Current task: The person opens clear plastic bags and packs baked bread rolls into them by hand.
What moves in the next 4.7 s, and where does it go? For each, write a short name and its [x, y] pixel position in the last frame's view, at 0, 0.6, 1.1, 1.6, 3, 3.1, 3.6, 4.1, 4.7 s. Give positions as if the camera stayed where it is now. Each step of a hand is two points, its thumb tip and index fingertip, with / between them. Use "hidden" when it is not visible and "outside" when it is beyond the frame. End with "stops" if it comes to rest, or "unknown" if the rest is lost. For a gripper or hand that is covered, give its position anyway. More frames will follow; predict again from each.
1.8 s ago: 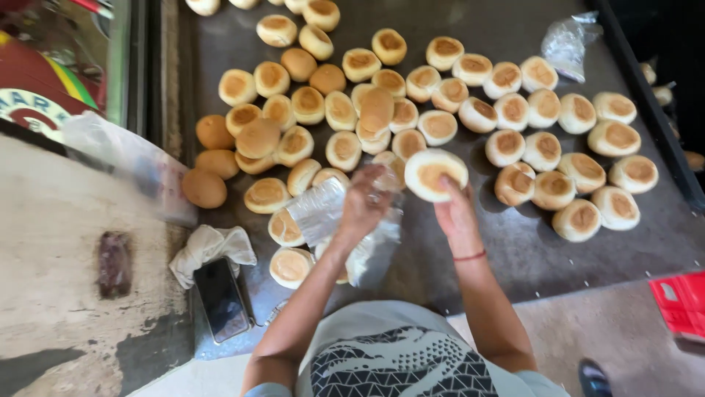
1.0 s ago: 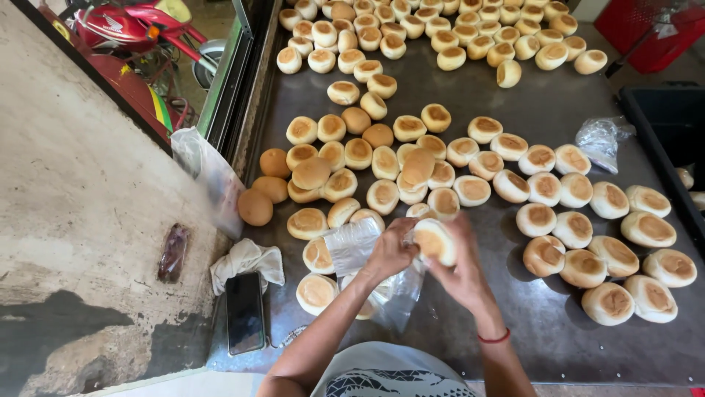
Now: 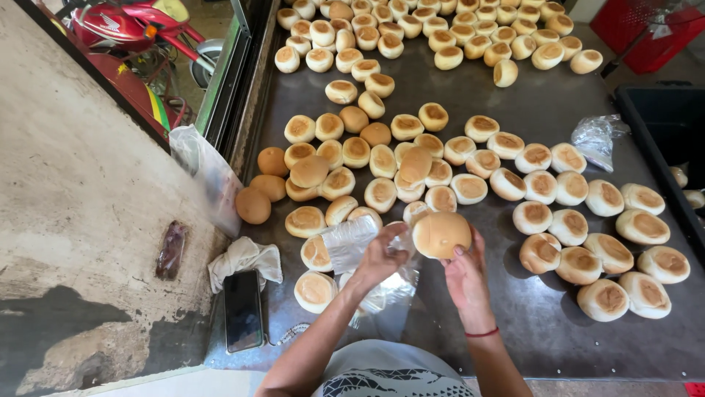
bread roll: [442, 234] [426, 225] [420, 219] [430, 233] [431, 237] [427, 238] [448, 242] [693, 192] hidden
bunch of clear plastic bags: [388, 281] [382, 276] [374, 250] [376, 254] [404, 270] [405, 275] [405, 272] [418, 248] [397, 260]
clear plastic bag: [403, 245] [413, 252] [411, 221] [431, 228] [430, 234] [427, 235] [449, 239] [696, 190] hidden
left hand: [401, 251]/[404, 226] [406, 237]/[416, 202] [420, 259]/[440, 218] [414, 219]/[417, 201] [422, 227]/[424, 223] [421, 224]/[424, 225] [422, 219]/[421, 217] [408, 203]/[411, 205] [416, 217]/[405, 215]
right hand: [455, 251]/[464, 228] [426, 250]/[428, 215] [423, 247]/[418, 220] [451, 236]/[448, 232] [429, 234]/[429, 229] [425, 233]/[428, 225] [482, 234]/[480, 235] [421, 259]/[437, 234] [418, 233]/[415, 234]

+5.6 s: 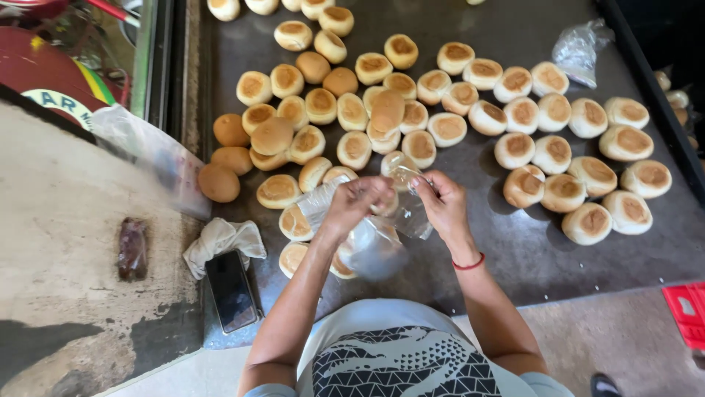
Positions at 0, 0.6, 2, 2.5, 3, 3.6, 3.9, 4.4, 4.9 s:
bread roll: [563, 193] [563, 193] [499, 163] [395, 192] [353, 197] [373, 214] [383, 214] [431, 213] [393, 242]
bread roll: [524, 186] [524, 186] [453, 177] [445, 191] [436, 208] stops
bunch of clear plastic bags: [372, 247] [384, 252] [361, 234] [356, 244] [359, 265] [349, 247] [339, 251] [364, 234] [347, 256]
clear plastic bag: [410, 201] [410, 191] [370, 187] [378, 181] [357, 196] [374, 206] [385, 207] [430, 210] [392, 244]
left hand: [380, 186]/[387, 188] [394, 192]/[391, 193] [371, 198]/[366, 175] [372, 194]/[374, 155] [398, 216]/[412, 180] [375, 190]/[374, 181] [374, 205]/[370, 186] [383, 193]/[383, 188] [393, 210]/[397, 209]
right hand: [415, 180]/[415, 183] [414, 185]/[429, 176] [486, 171]/[521, 155] [393, 207]/[407, 170] [389, 204]/[390, 185] [380, 217]/[388, 196] [417, 193]/[416, 192] [426, 189]/[424, 191] [396, 195]/[395, 192]

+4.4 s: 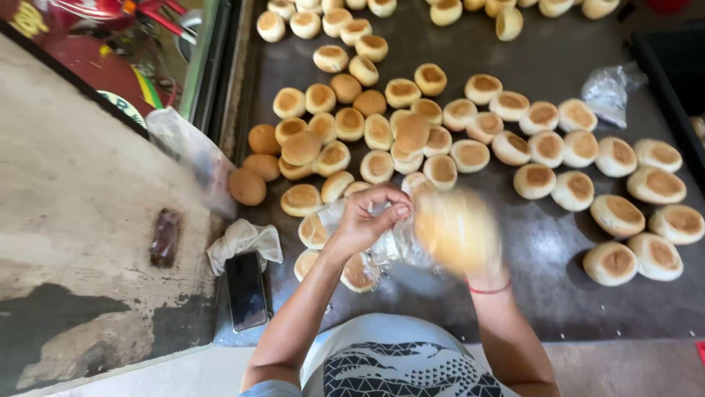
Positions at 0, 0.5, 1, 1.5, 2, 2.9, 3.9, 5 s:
bread roll: [456, 232] [415, 258] [418, 223] [422, 217] [552, 169] hidden hidden hidden
bread roll: [459, 229] [459, 229] [459, 229] [459, 229] [459, 229] [459, 229] hidden [454, 212]
bunch of clear plastic bags: [388, 245] [368, 267] [354, 196] [404, 265] [422, 247] [373, 238] [401, 269] [391, 265]
clear plastic bag: [454, 229] [413, 260] [413, 228] [417, 218] [536, 170] hidden hidden hidden
left hand: [410, 208]/[411, 203] [417, 227]/[421, 226] [403, 214]/[411, 200] [419, 200]/[419, 202] [419, 211]/[411, 175] [406, 193]/[402, 195] [406, 213]/[406, 194] [416, 238]/[417, 193]
right hand: [452, 209]/[450, 211] [422, 212]/[421, 210] [421, 198]/[418, 197] [427, 207]/[425, 199] [591, 179]/[588, 179] [442, 192]/[440, 200] [429, 208]/[429, 204] [449, 223]/[472, 190]

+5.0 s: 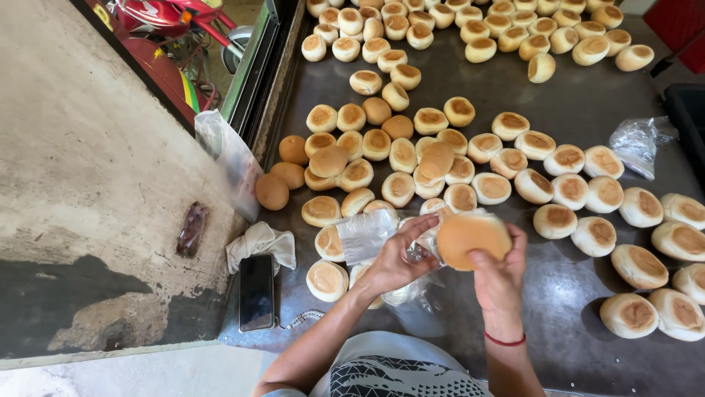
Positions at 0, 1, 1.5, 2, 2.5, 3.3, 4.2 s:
bread roll: [473, 240] [434, 244] [428, 279] [410, 226] [425, 227] [413, 229] [420, 251]
bunch of clear plastic bags: [408, 289] [388, 288] [377, 282] [379, 246] [375, 261] [373, 262] [360, 217]
clear plastic bag: [427, 245] [423, 242] [427, 273] [408, 222] [425, 225] [413, 225] [419, 256]
left hand: [434, 263]/[438, 219] [413, 256]/[430, 215] [408, 246]/[422, 238] [404, 196]/[405, 186] [411, 221]/[409, 205] [409, 208]/[406, 205] [419, 229]/[422, 218]
right hand: [468, 252]/[492, 221] [433, 268]/[435, 234] [460, 263]/[457, 259] [412, 231]/[435, 183] [441, 215]/[442, 217] [441, 211]/[439, 210] [429, 217]/[425, 216]

